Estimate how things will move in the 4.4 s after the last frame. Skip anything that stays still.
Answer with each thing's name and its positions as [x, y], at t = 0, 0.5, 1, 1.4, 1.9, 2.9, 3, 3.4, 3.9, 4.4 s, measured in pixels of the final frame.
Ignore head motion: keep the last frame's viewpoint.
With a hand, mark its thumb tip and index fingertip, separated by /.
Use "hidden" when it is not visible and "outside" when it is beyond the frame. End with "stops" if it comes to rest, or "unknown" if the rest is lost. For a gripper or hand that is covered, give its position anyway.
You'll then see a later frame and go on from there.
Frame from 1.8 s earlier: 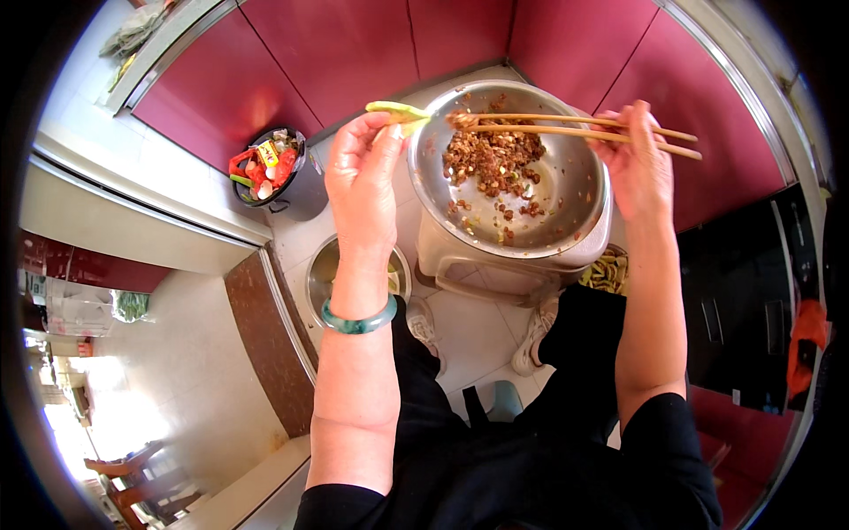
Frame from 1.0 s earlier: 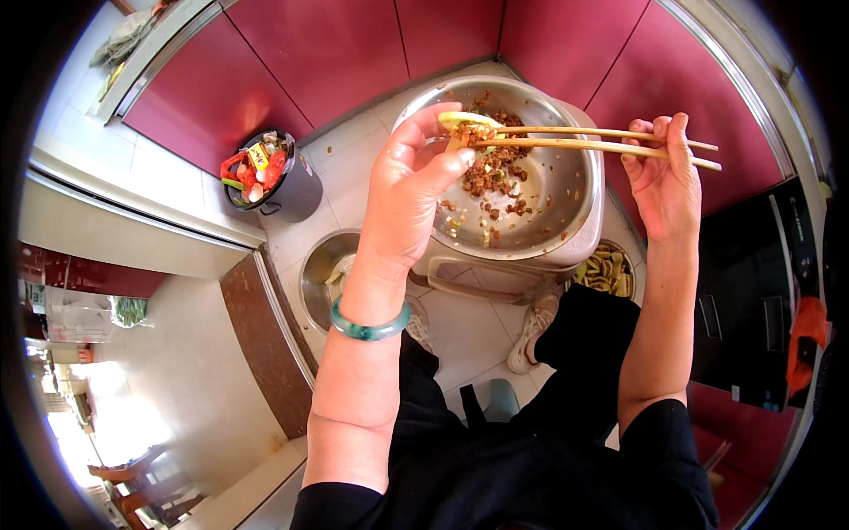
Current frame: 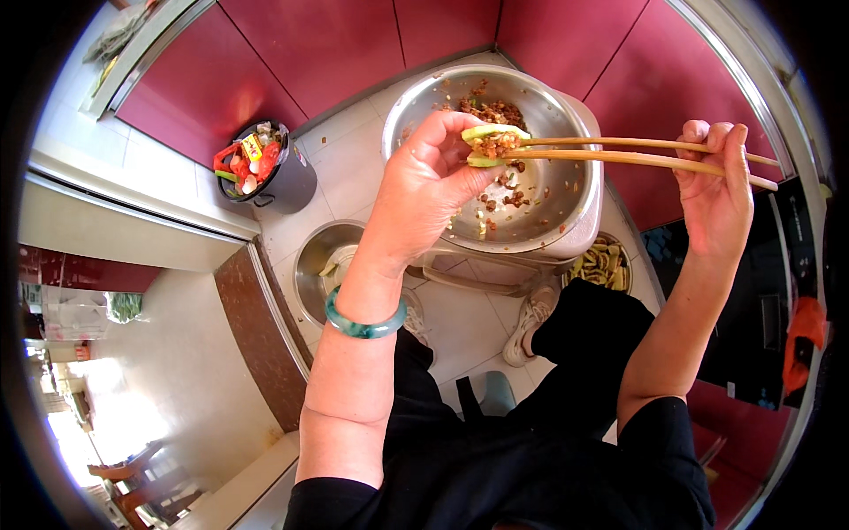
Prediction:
pair of wooden chopsticks: [637, 151] [622, 140] [593, 137] [598, 141] [586, 135] [584, 136] [587, 126] [600, 138] [599, 147] [595, 150]
slit green eggplant slice: [495, 143] [480, 139] [476, 131] [455, 119] [455, 122] [442, 118] [444, 118] [448, 125] [453, 141] [449, 139]
left hand: [499, 170]/[487, 127] [485, 169]/[472, 119] [481, 164]/[459, 100] [466, 153]/[441, 100] [465, 157]/[440, 94] [449, 151]/[429, 92] [448, 151]/[428, 91] [464, 156]/[442, 101] [474, 163]/[460, 119] [474, 159]/[459, 120]
right hand: [744, 131]/[715, 149] [733, 134]/[708, 148] [682, 135]/[664, 147] [689, 140]/[671, 153] [680, 134]/[661, 149] [673, 132]/[655, 145] [675, 132]/[658, 145] [702, 135]/[681, 149] [721, 138]/[691, 152] [719, 138]/[685, 152]

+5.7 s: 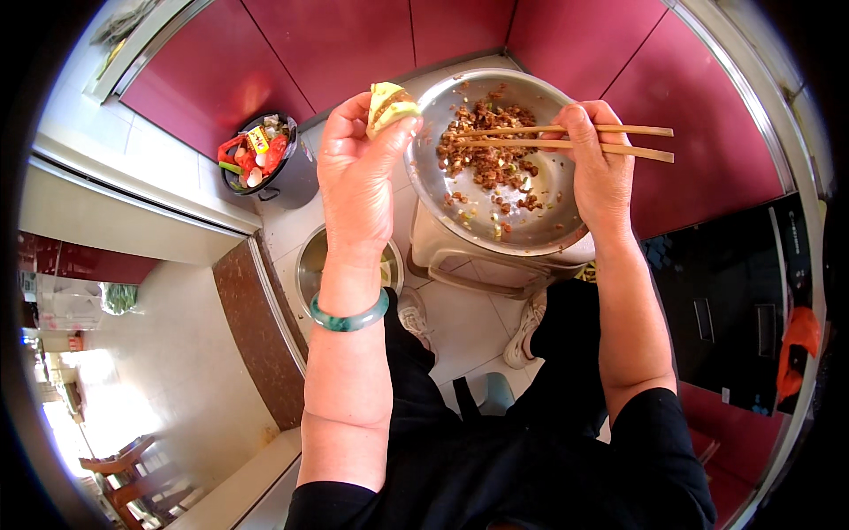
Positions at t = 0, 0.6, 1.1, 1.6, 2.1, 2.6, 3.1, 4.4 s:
pair of wooden chopsticks: [564, 136] [587, 132] [598, 139] [619, 135] [615, 140] [616, 156] [618, 159] [632, 204]
slit green eggplant slice: [390, 109] [385, 112] [472, 136] [470, 136] [479, 140] [486, 147] [492, 145] [484, 122]
left hand: [402, 121]/[384, 93] [400, 125]/[379, 98] [495, 167]/[476, 108] [497, 166]/[480, 107] [513, 167]/[497, 111] [505, 167]/[500, 122] [516, 175]/[509, 124] [467, 116]/[482, 81]
right hand: [570, 108]/[562, 120] [646, 114]/[628, 122] [692, 125]/[671, 138] [710, 133]/[692, 144] [711, 136]/[689, 150] [721, 144]/[698, 157] [715, 142]/[689, 156] [712, 344]/[701, 287]

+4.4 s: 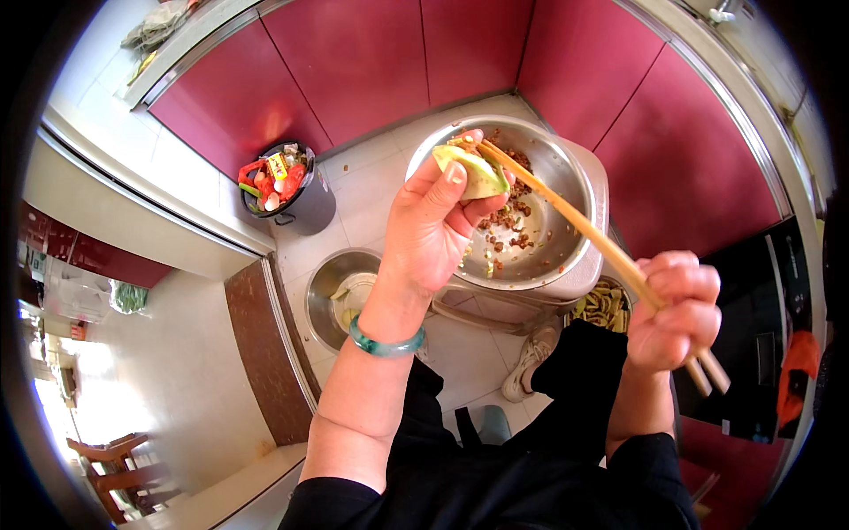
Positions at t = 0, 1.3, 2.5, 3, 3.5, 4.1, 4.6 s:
pair of wooden chopsticks: [597, 241] [587, 198] [625, 191] [713, 306] [704, 339] [625, 331] [645, 330]
slit green eggplant slice: [470, 170] [471, 170] [499, 181] [616, 258] [661, 299] [602, 312] hidden
left hand: [453, 166]/[470, 132] [457, 183]/[465, 129] [503, 211]/[504, 149] [598, 275]/[605, 198] [623, 257]/[617, 174] [570, 243]/[554, 160] [376, 242]/[344, 170]
right hand: [674, 368]/[667, 315] [697, 219]/[667, 223] [725, 215]/[705, 220] [789, 329]/[760, 323] [730, 339]/[717, 338] [637, 323]/[630, 324] [654, 320]/[647, 323]

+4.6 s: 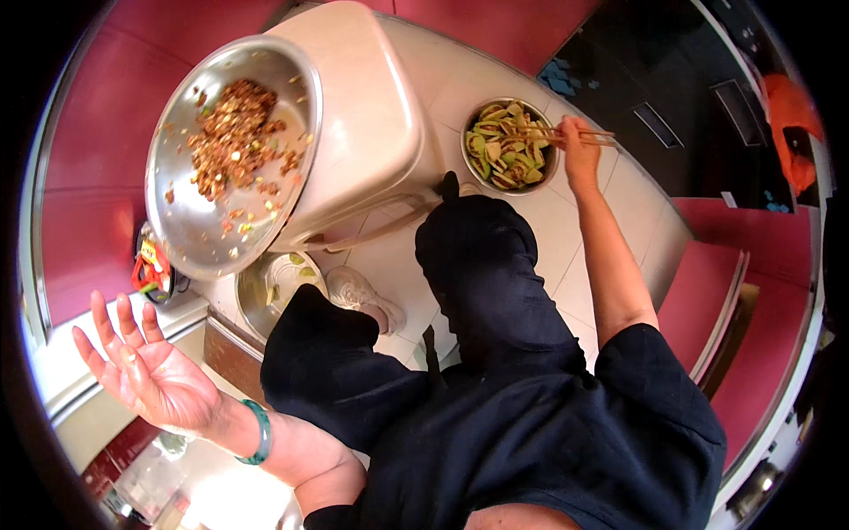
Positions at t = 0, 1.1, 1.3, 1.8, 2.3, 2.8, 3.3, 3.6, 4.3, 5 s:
pair of wooden chopsticks: [561, 135] [757, 206] [717, 176] [275, 40] [311, 7] outside [363, 3] [280, 76] [188, 250] [209, 273]
slit green eggplant slice: hidden hidden [291, 262] [291, 262] [291, 262] [296, 260] [265, 273] [135, 337] [95, 331] [111, 328]
left hand: [120, 354]/[83, 323] [194, 489]/[172, 478] [197, 490]/[178, 483] [259, 393]/[251, 390] [292, 294]/[287, 289] [305, 261]/[298, 259] [276, 268]/[268, 267] [173, 323]/[138, 297] [147, 307]/[120, 212] [147, 294]/[145, 216]
right hand: [565, 119]/[560, 126] [802, 271]/[786, 226] [812, 296]/[782, 228] outside outside outside outside outside [189, 234]/[119, 267] [170, 261]/[144, 265]

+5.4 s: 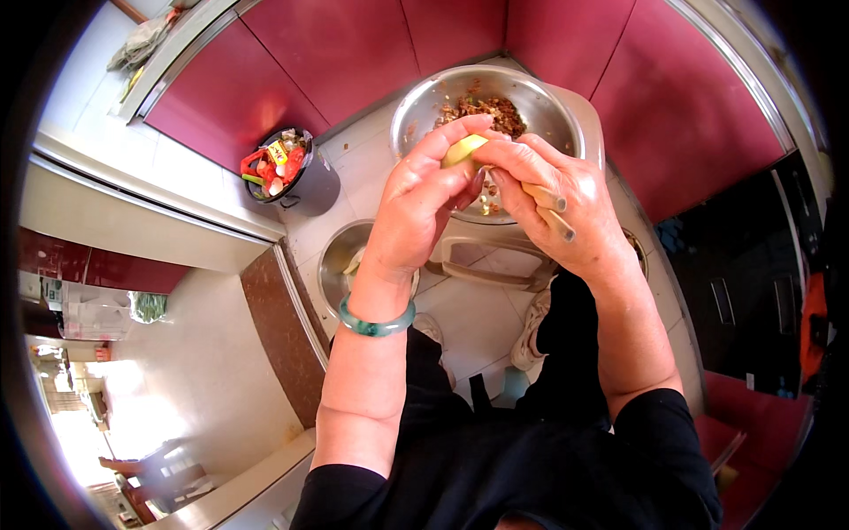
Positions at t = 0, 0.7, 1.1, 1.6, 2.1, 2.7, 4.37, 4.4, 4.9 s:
pair of wooden chopsticks: [544, 204] [588, 146] [558, 123] [534, 122] [537, 114] [582, 107] [619, 134] [625, 129] [600, 133]
slit green eggplant slice: [464, 151] [414, 137] [373, 128] [368, 135] [373, 142] [416, 133] [477, 139] stops
left hand: [465, 163]/[486, 125] [414, 140]/[432, 113] [370, 135]/[381, 106] [364, 143]/[351, 136] [369, 149]/[374, 138] [410, 141]/[411, 131] [458, 139]/[463, 118] [457, 138]/[462, 118] [460, 142]/[462, 126]
right hand: [507, 180]/[489, 151] [568, 131]/[565, 111] [586, 87]/[571, 107] [536, 99]/[530, 108] [553, 83]/[543, 96] [656, 90]/[631, 102] [716, 112]/[688, 124] [718, 113]/[691, 124] [689, 105]/[664, 122]

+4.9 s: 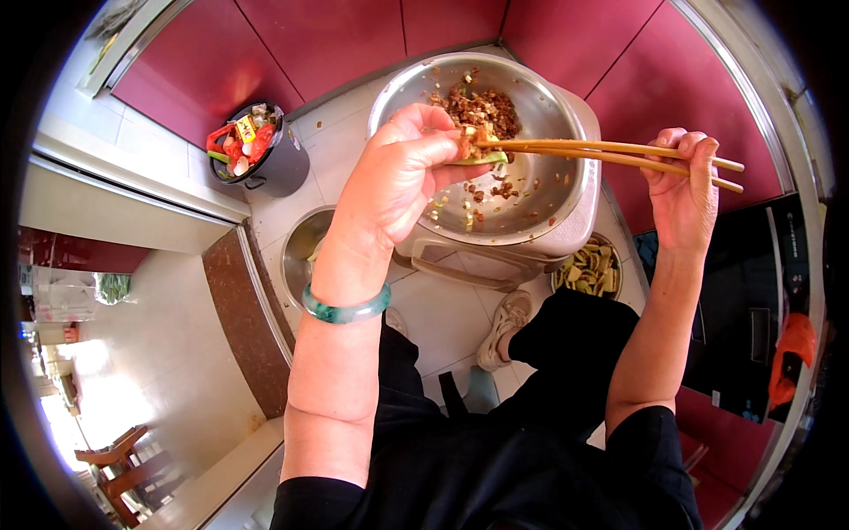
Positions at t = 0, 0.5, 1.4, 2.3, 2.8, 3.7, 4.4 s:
pair of wooden chopsticks: [613, 152] [624, 153] [609, 152] [609, 150] [612, 151] [577, 138] [603, 126]
slit green eggplant slice: [480, 148] [483, 147] [460, 143] [452, 139] [449, 143] [450, 138] [451, 131]
left hand: [453, 143]/[457, 123] [491, 171]/[494, 120] [479, 166]/[473, 113] [474, 160]/[468, 113] [472, 167]/[464, 119] [459, 158]/[457, 110] [453, 158]/[448, 102]
right hand: [715, 143]/[686, 154] [718, 144]/[688, 155] [722, 151]/[689, 159] [726, 158]/[691, 163] [724, 148]/[688, 154] [688, 129]/[661, 144] [702, 136]/[682, 146]

